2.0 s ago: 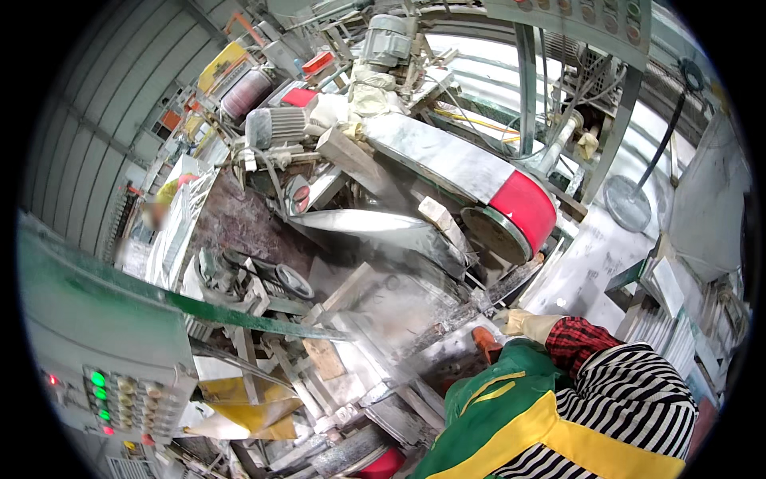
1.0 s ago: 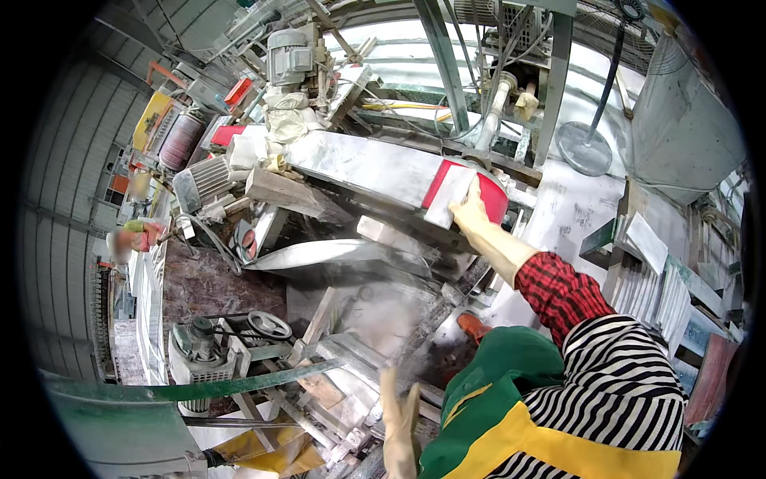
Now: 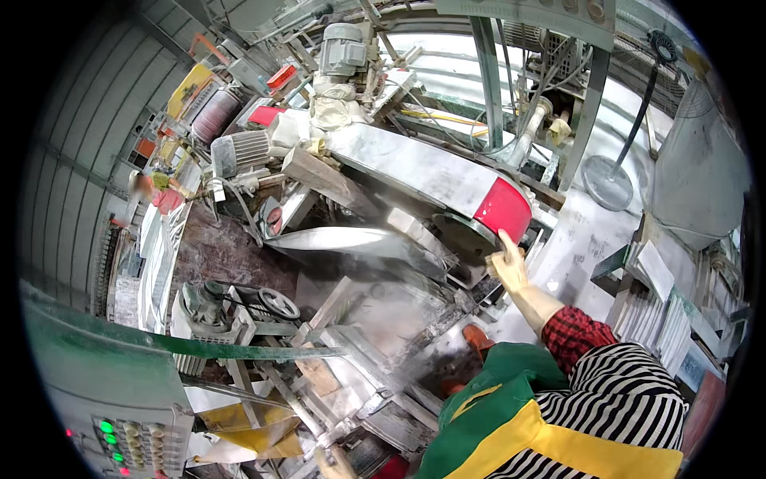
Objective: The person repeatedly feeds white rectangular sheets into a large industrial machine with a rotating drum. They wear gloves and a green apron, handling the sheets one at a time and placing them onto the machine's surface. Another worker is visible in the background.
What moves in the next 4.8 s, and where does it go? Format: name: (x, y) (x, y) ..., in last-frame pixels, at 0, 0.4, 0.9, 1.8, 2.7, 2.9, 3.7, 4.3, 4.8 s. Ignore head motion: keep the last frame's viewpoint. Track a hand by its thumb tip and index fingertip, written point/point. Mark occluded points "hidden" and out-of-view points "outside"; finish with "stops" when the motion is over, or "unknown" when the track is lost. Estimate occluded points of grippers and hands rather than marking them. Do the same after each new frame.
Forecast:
left hand: (341, 448)/(329, 442) outside outside outside outside outside outside outside outside
right hand: (494, 257)/(499, 233) (530, 311)/(526, 299) (467, 329)/(458, 318) (496, 320)/(490, 308) (495, 329)/(490, 314) (497, 328)/(490, 313) (495, 330)/(490, 316) (497, 326)/(492, 314) (499, 321)/(493, 308)

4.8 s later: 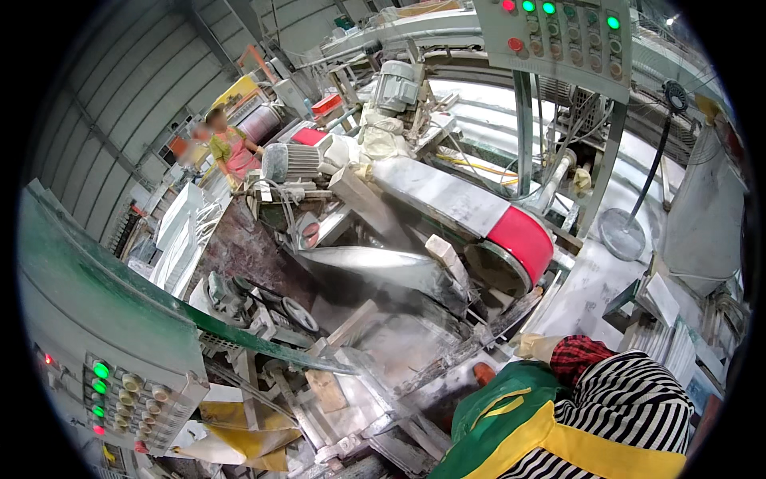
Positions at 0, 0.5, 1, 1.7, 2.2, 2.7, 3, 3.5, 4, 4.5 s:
white rectangular tile: hidden hidden (460, 296) (492, 227) stops
left hand: outside (382, 466)/(362, 460) (473, 379)/(460, 350) (388, 451)/(374, 443) (344, 460)/(336, 457) outside outside outside outside (394, 430)/(367, 422)
right hand: (514, 355)/(508, 343) (465, 374)/(457, 364) (465, 298)/(469, 275) (504, 229)/(517, 217) (486, 259)/(485, 243) (551, 348)/(549, 343) (508, 346)/(504, 337) (507, 346)/(502, 339) (495, 361)/(489, 352) (421, 392)/(411, 383)

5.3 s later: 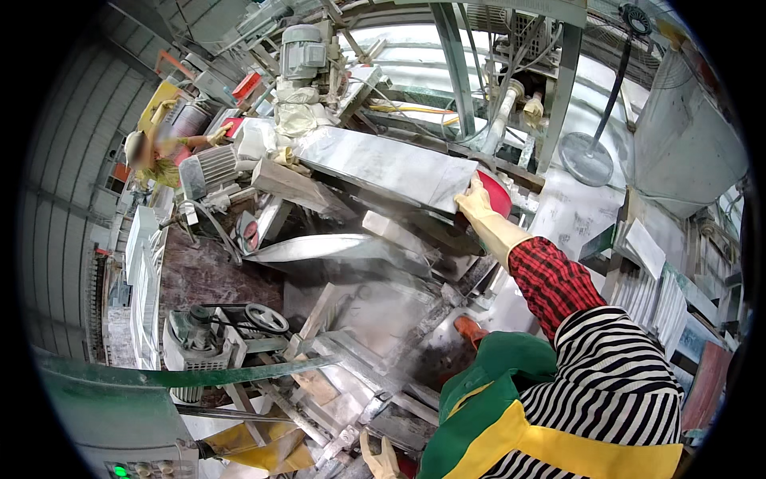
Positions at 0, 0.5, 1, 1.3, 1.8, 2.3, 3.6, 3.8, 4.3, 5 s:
white rectangular tile: (452, 184) (453, 188) (429, 198) stops
left hand: (386, 438)/(369, 429) (375, 439)/(357, 433) outside outside outside outside outside outside outside (360, 476)/outside
right hand: (457, 195)/(473, 171) (455, 204)/(463, 182) (515, 304)/(515, 302) (498, 305)/(491, 293) (477, 320)/(467, 309) (493, 311)/(484, 300) (492, 317)/(484, 304) stops

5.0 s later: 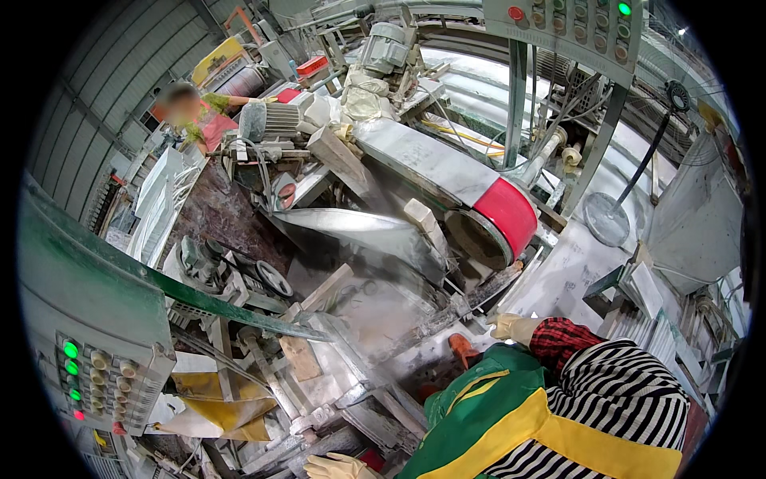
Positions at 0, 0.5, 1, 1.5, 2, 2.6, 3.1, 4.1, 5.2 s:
white rectangular tile: hidden hidden hidden hidden (456, 250) (481, 192) stops
left hand: (328, 456)/(310, 460) (311, 457)/(295, 462) outside (353, 437)/(332, 432) (456, 344)/(449, 311) (371, 418)/(363, 406) (312, 434)/(296, 426) outside (461, 332)/(455, 298)
right hand: (493, 334)/(487, 323) (492, 332)/(485, 321) (488, 331)/(483, 319) (441, 348)/(432, 341) (458, 256)/(462, 238) (485, 202)/(500, 195) (471, 252)/(467, 239) (472, 327)/(461, 316) (452, 280)/(456, 252)

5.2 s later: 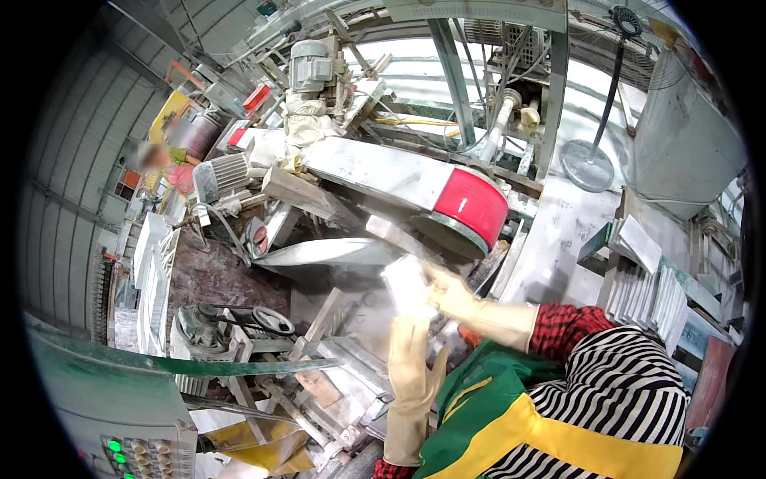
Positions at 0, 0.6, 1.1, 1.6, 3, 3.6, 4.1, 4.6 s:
white rectangular tile: (408, 287) (450, 190) (455, 193) (432, 193) stops
left hand: (442, 345)/(425, 316) (379, 424)/(366, 414) (356, 446)/(342, 439) outside outside outside outside outside
right hand: (427, 290)/(425, 260) (460, 205)/(480, 181) (465, 228)/(478, 203) (451, 230)/(448, 227) (504, 301)/(506, 298) (474, 324)/(469, 315) (489, 322)/(487, 310) (489, 322)/(484, 312)

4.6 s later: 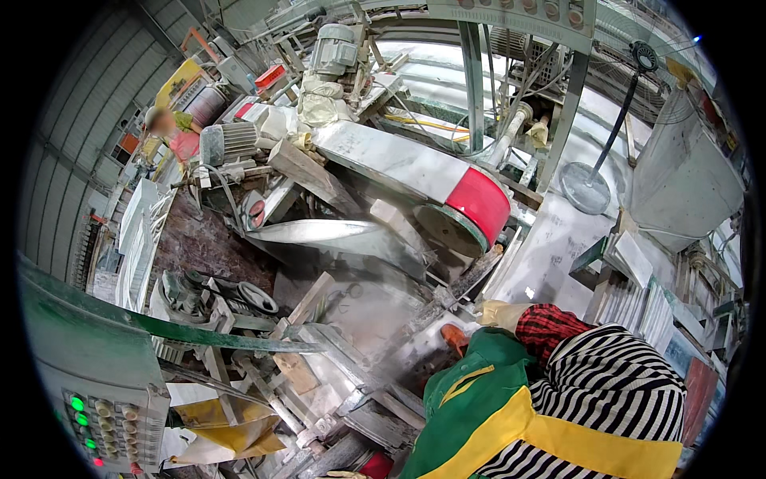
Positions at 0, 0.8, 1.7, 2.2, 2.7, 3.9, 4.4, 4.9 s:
white rectangular tile: hidden hidden hidden (367, 316) (456, 190) (457, 183) stops
left hand: (326, 474)/outside (328, 472)/(316, 478) outside (407, 344)/(385, 321) (380, 397)/(358, 382) (311, 475)/(302, 478) stops
right hand: (478, 322)/(473, 313) (478, 322)/(474, 313) (454, 334)/(448, 325) (387, 336)/(372, 318) (463, 194)/(477, 179) (509, 317)/(509, 315) (452, 331)/(443, 320) (490, 316)/(483, 306)

